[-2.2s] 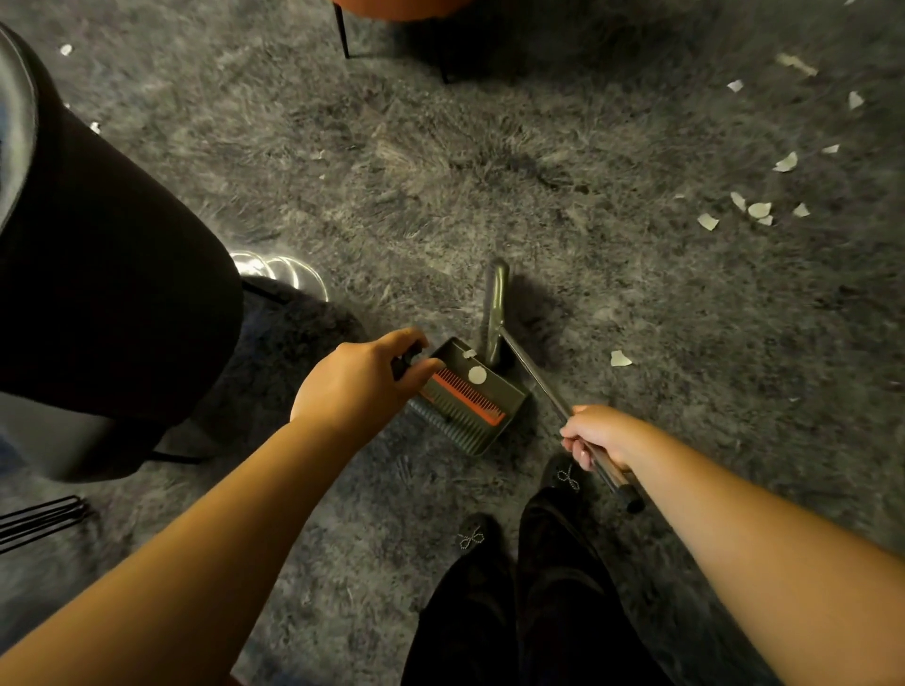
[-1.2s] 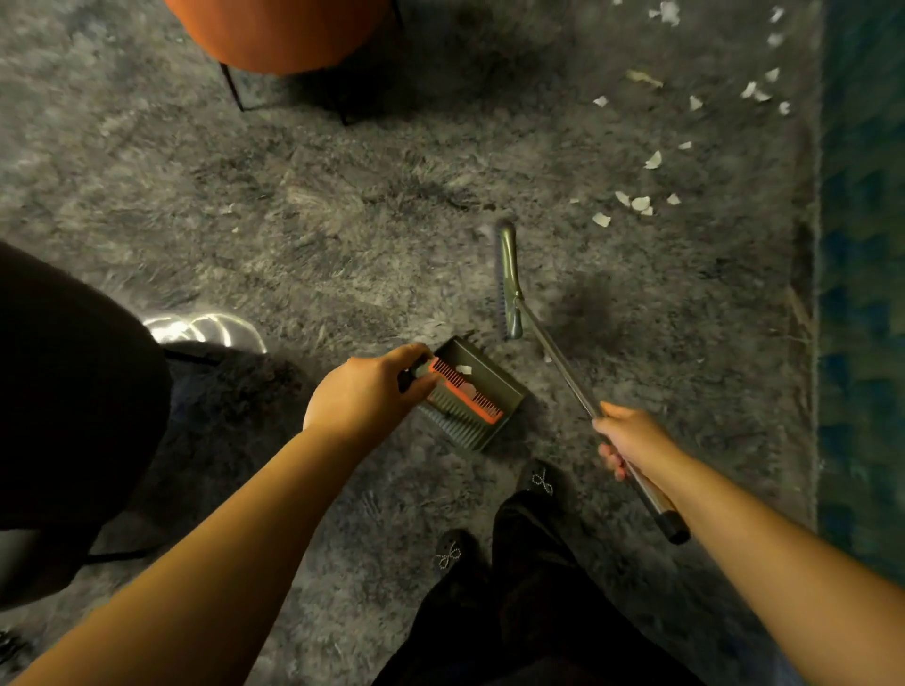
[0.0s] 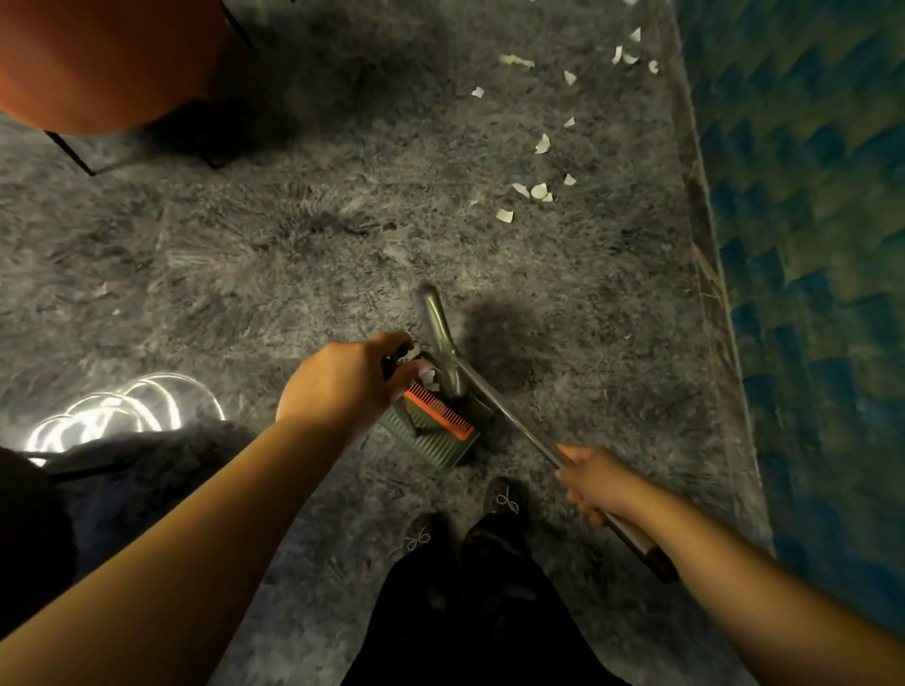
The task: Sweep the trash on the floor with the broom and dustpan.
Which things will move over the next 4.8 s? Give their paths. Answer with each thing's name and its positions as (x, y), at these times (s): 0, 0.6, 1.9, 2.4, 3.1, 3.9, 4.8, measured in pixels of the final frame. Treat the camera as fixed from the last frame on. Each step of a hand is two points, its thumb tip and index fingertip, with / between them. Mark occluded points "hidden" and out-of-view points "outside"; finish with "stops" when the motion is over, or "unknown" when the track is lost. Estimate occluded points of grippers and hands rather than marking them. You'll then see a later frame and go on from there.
broom with metal handle: (488, 392) (440, 388) (680, 137) (661, 71) (676, 47) (611, 74) (590, 111)
green dustpan with orange comb: (437, 416) (404, 427) (568, 100) (556, 34) outside (593, 4) (567, 21)
cluster of white paper scraps: (537, 191) (537, 191) (537, 191) (537, 191) (537, 191) (498, 219) (503, 228)
left hand: (423, 361)/(405, 337) (372, 412)/(363, 376) (536, 41)/(518, 32) outside outside outside outside
right hand: (559, 469)/(550, 444) (488, 442)/(483, 431) (712, 213)/(718, 194) (689, 132)/(693, 118) (716, 76)/(705, 80) (694, 93)/(666, 92) (682, 129)/(654, 125)

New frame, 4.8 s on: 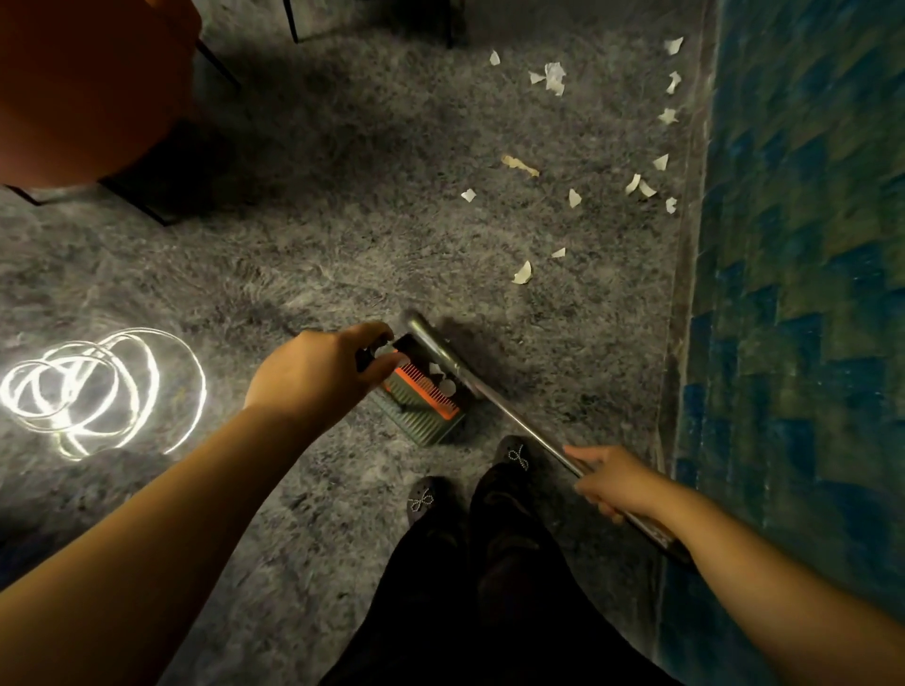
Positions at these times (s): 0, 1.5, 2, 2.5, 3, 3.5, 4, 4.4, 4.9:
broom with metal handle: (495, 400) (460, 367) (492, 324) (448, 331) (453, 320) (438, 364) (508, 316) (614, 218) (605, 190)
green dustpan with orange comb: (423, 395) (415, 379) (400, 373) (375, 348) (368, 355) (367, 367) (404, 345) (506, 226) (565, 141)
left hand: (400, 353)/(387, 323) (389, 359)/(377, 327) (357, 344)/(343, 319) (335, 330)/(324, 310) (342, 328)/(328, 304) (343, 336)/(327, 313) (367, 318)/(354, 288) (481, 190)/(462, 170) (549, 82)/(518, 87)
right hand: (583, 485)/(566, 443) (507, 424)/(500, 390) (533, 386)/(531, 351) (490, 383)/(485, 357) (497, 380)/(496, 350) (481, 417)/(474, 391) (547, 380)/(547, 348) (644, 270)/(640, 247) (638, 235)/(626, 222)

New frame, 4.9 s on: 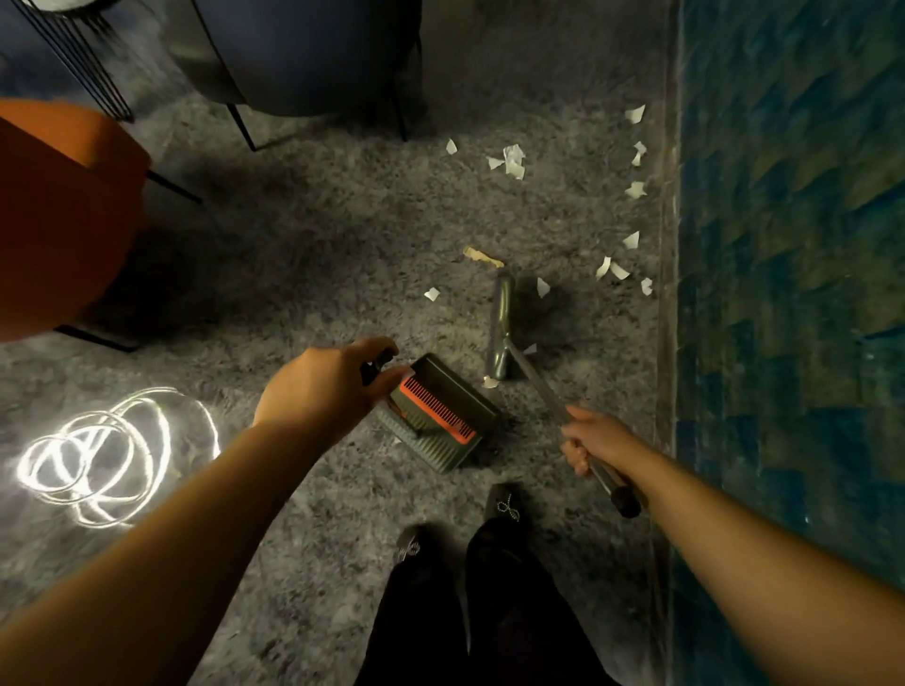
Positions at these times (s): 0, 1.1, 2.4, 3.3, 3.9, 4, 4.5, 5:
broom with metal handle: (532, 375) (471, 410) (533, 359) (529, 345) (530, 285) (521, 282) (491, 233) (513, 181)
green dustpan with orange comb: (440, 413) (388, 425) (491, 323) (490, 321) (463, 276) (451, 276) (399, 243) (395, 199)
left hand: (405, 369)/(391, 338) (386, 369)/(374, 346) (496, 261)/(475, 246) (477, 261)/(455, 239) (418, 244)/(410, 223) (404, 244)/(397, 226) (358, 200)/(350, 187) (347, 173)/(338, 164)
right hand: (567, 436)/(559, 406) (522, 485)/(521, 448) (598, 427)/(585, 399) (586, 400)/(569, 381) (576, 351)/(570, 334) (564, 349)/(565, 334) (536, 303)/(530, 290) (546, 237)/(541, 238)

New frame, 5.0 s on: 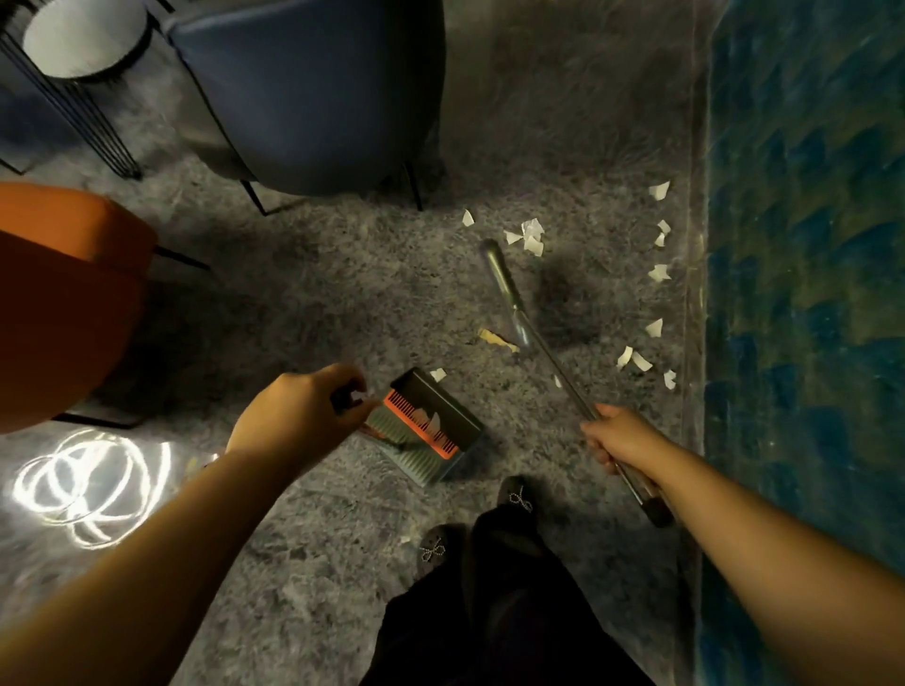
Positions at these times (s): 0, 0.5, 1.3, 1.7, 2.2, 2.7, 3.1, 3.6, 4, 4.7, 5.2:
broom with metal handle: (549, 355) (494, 384) (466, 366) (417, 428) (419, 414) (420, 451) (523, 418) (687, 364) (729, 341) (779, 321) (797, 327)
green dustpan with orange comb: (424, 427) (420, 410) (370, 426) (348, 442) (343, 452) (339, 479) (440, 462) (612, 394) (654, 368) (658, 350) (660, 350)
long yellowish scrap: (498, 339) (449, 365) (397, 394) (390, 401) (381, 410) hidden hidden hidden hidden hidden hidden
small white paper scrap: (437, 373) (437, 373) (437, 373) (421, 381) (373, 405) (349, 443) (454, 416) hidden hidden hidden hidden
left hand: (371, 400)/(362, 385) (370, 402)/(359, 381) (316, 381)/(301, 370) (307, 403)/(289, 388) (287, 442)/(278, 434) (307, 445)/(291, 452) (405, 390)/(406, 397) (580, 351)/(575, 362) (621, 324)/(605, 331) (640, 288)/(628, 292) (674, 273)/(654, 274)
right hand: (585, 427)/(578, 424) (540, 437)/(535, 438) (500, 412)/(498, 411) (480, 483)/(470, 476) (458, 459)/(452, 457) (475, 515)/(468, 503) (573, 503)/(560, 485) (731, 464)/(721, 446) (775, 433)/(762, 412) (795, 402)/(790, 392) (811, 412)/(805, 405)

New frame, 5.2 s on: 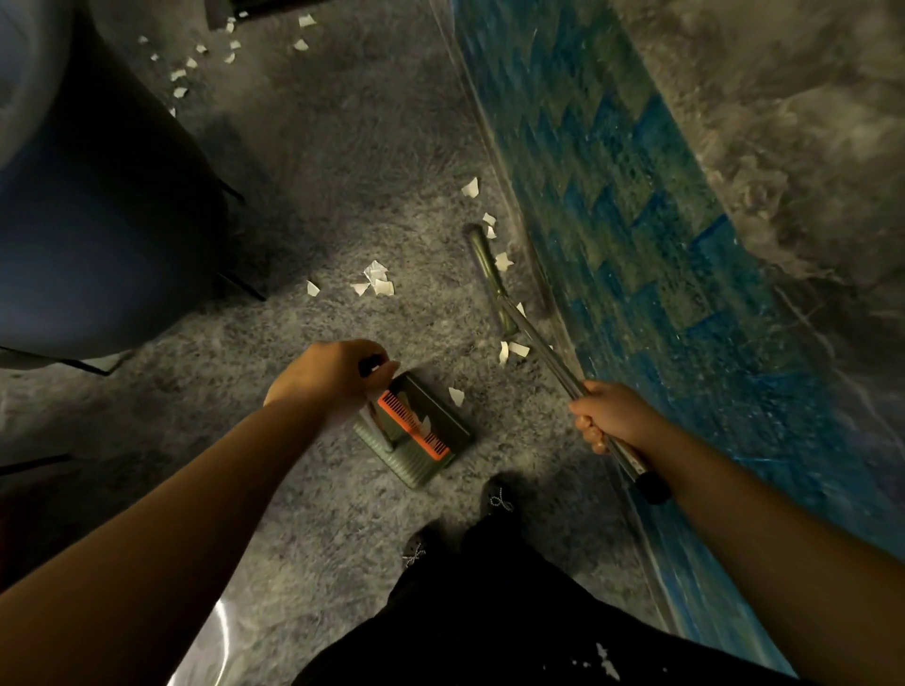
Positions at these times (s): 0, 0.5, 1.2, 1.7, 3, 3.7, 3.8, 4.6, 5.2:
broom with metal handle: (534, 339) (560, 332) (522, 364) (512, 357) (537, 332) (545, 346) (539, 352) (535, 327) (540, 328)
green dustpan with orange comb: (414, 430) (456, 399) (455, 384) (446, 390) (485, 362) (500, 351) stops
white paper scrap: (455, 396) (455, 396) (455, 396) (459, 371) hidden hidden hidden hidden hidden
pair of white paper scraps: (513, 351) (513, 351) (492, 364) (448, 397) hidden hidden hidden hidden hidden
white paper scrap: (549, 352) (549, 352) (549, 352) (549, 352) (549, 352) hidden hidden (516, 355) hidden
left hand: (392, 361)/(385, 361) (435, 338)/(427, 343) (434, 336)/(423, 338) (426, 350)/(415, 350) (465, 318)/(456, 318) (487, 320)/(477, 321) stops
right hand: (572, 410)/(565, 407) (597, 402)/(591, 399) (555, 417)/(551, 413) (550, 412)/(544, 409) (578, 405)/(571, 399) (580, 403)/(575, 399) (576, 409)/(572, 405) (566, 372)/(561, 364) (573, 394)/(569, 389)

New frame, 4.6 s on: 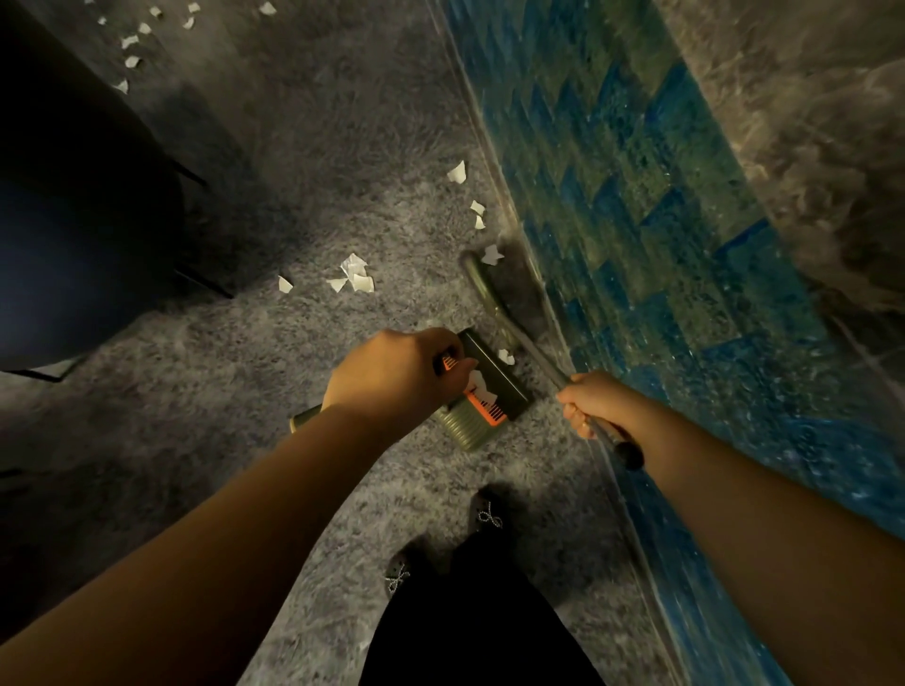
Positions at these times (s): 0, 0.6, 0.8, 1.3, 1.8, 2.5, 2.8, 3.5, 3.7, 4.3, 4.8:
broom with metal handle: (527, 345) (533, 351) (526, 348) (513, 353) (504, 367) (477, 380) (390, 415) (246, 463) (266, 452) (296, 458) (252, 465)
green dustpan with orange comb: (478, 390) (482, 393) (482, 395) (480, 393) (475, 396) (419, 441) (272, 523) (58, 623) (92, 595) (100, 566) (92, 574)
left hand: (468, 359)/(453, 352) (469, 356)/(454, 351) (469, 358)/(455, 353) (468, 353)/(455, 348) (464, 357)/(450, 351) (363, 423)/(369, 428) (219, 484)/(217, 495) outside/(20, 590) (7, 584)/(37, 572) (22, 537)/(51, 539) (14, 544)/(43, 548)
right hand: (564, 401)/(558, 389) (573, 431)/(568, 426) (559, 411)/(552, 404) (550, 417)/(542, 414) (549, 438)/(543, 435) (535, 470)/(525, 462) (450, 494)/(441, 483) (318, 524)/(304, 528) (329, 512)/(316, 514) (333, 511)/(334, 498) (308, 526)/(306, 503)

